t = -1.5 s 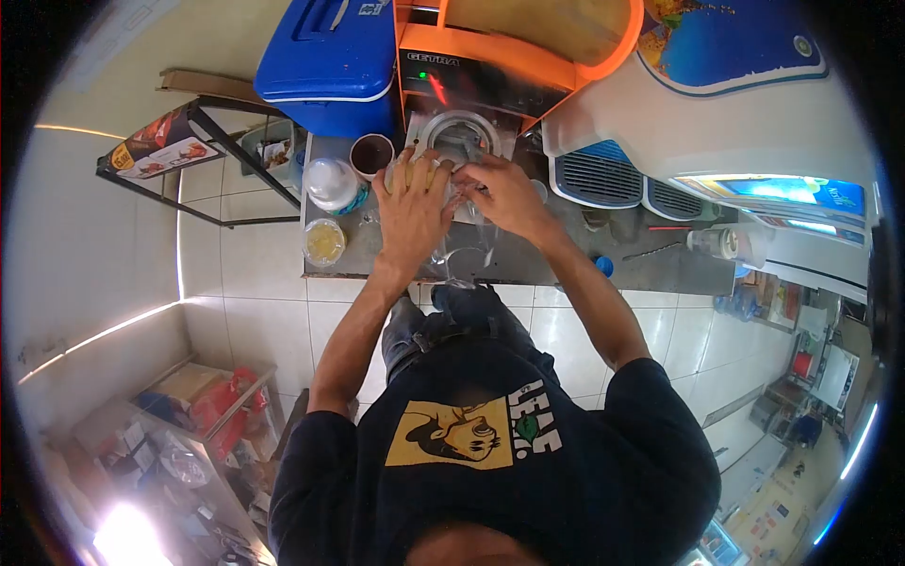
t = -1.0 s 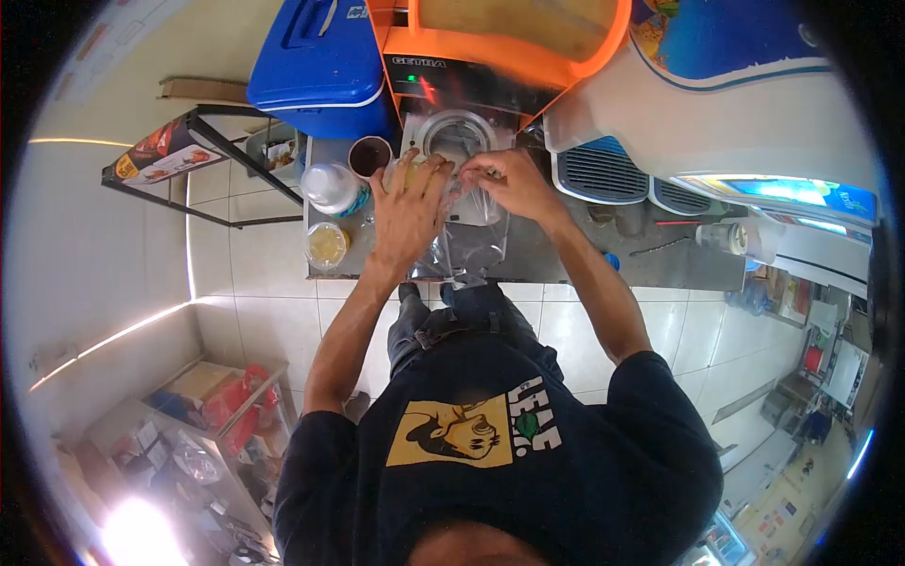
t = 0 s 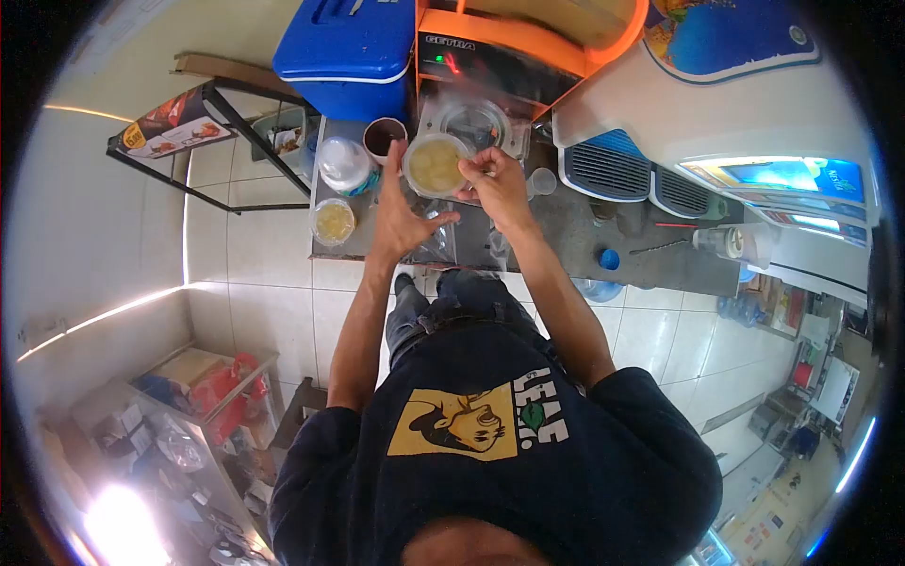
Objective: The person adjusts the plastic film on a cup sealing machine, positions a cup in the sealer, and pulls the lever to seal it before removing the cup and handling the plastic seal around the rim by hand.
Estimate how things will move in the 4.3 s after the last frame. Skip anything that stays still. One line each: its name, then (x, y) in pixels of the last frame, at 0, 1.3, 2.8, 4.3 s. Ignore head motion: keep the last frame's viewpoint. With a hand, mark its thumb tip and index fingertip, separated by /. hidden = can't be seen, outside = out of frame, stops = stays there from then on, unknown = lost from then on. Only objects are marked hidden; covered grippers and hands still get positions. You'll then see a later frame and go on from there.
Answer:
clear plastic cup of yellow drink with film seal: (437, 166) (544, 230) (561, 231) (441, 169)
left hand: (451, 199)/(410, 141) (403, 159)/(530, 147) (470, 156)/(549, 177) (469, 207)/(442, 139)
right hand: (460, 163)/(468, 167) (526, 286)/(547, 198) (558, 294)/(554, 209) (512, 147)/(519, 141)

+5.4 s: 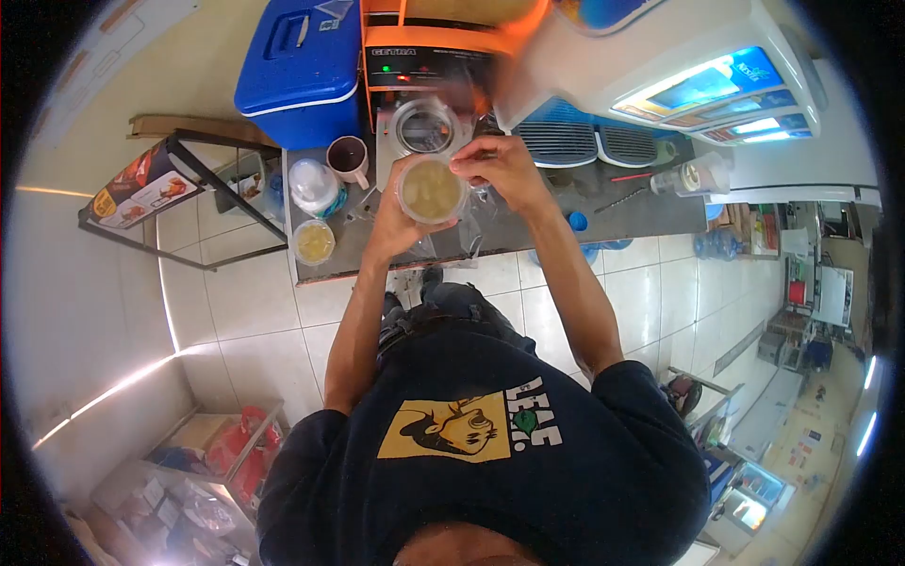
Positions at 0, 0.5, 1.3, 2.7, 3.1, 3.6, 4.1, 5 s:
clear plastic cup of yellow drink with film seal: (430, 191) (448, 187) (442, 182) (529, 212) (528, 205) (528, 199) (528, 200) (536, 204)
left hand: (456, 224)/(428, 159) (469, 224)/(448, 159) (467, 217)/(440, 152) (540, 218)/(529, 198) (537, 211)/(529, 192) (536, 209)/(527, 186) (539, 210)/(523, 188) (546, 211)/(533, 191)
right hand: (455, 166)/(453, 161) (460, 162)/(467, 159) (471, 165)/(478, 161) (538, 203)/(542, 199) (539, 194)/(540, 192) (546, 207)/(546, 206) (555, 212)/(552, 211) (547, 235)/(544, 236)

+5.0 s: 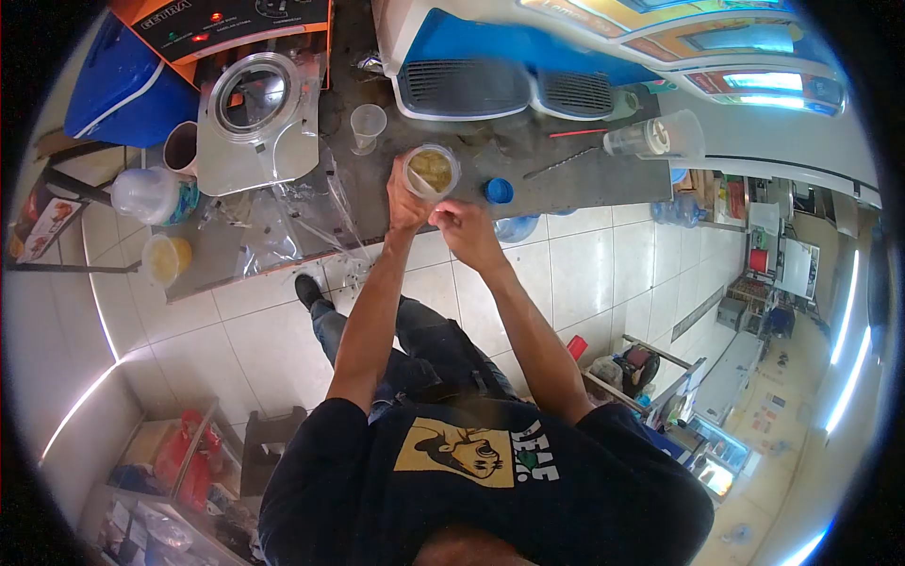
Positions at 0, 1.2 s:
right hand: (442, 218)/(438, 220) (413, 188)/(422, 183)

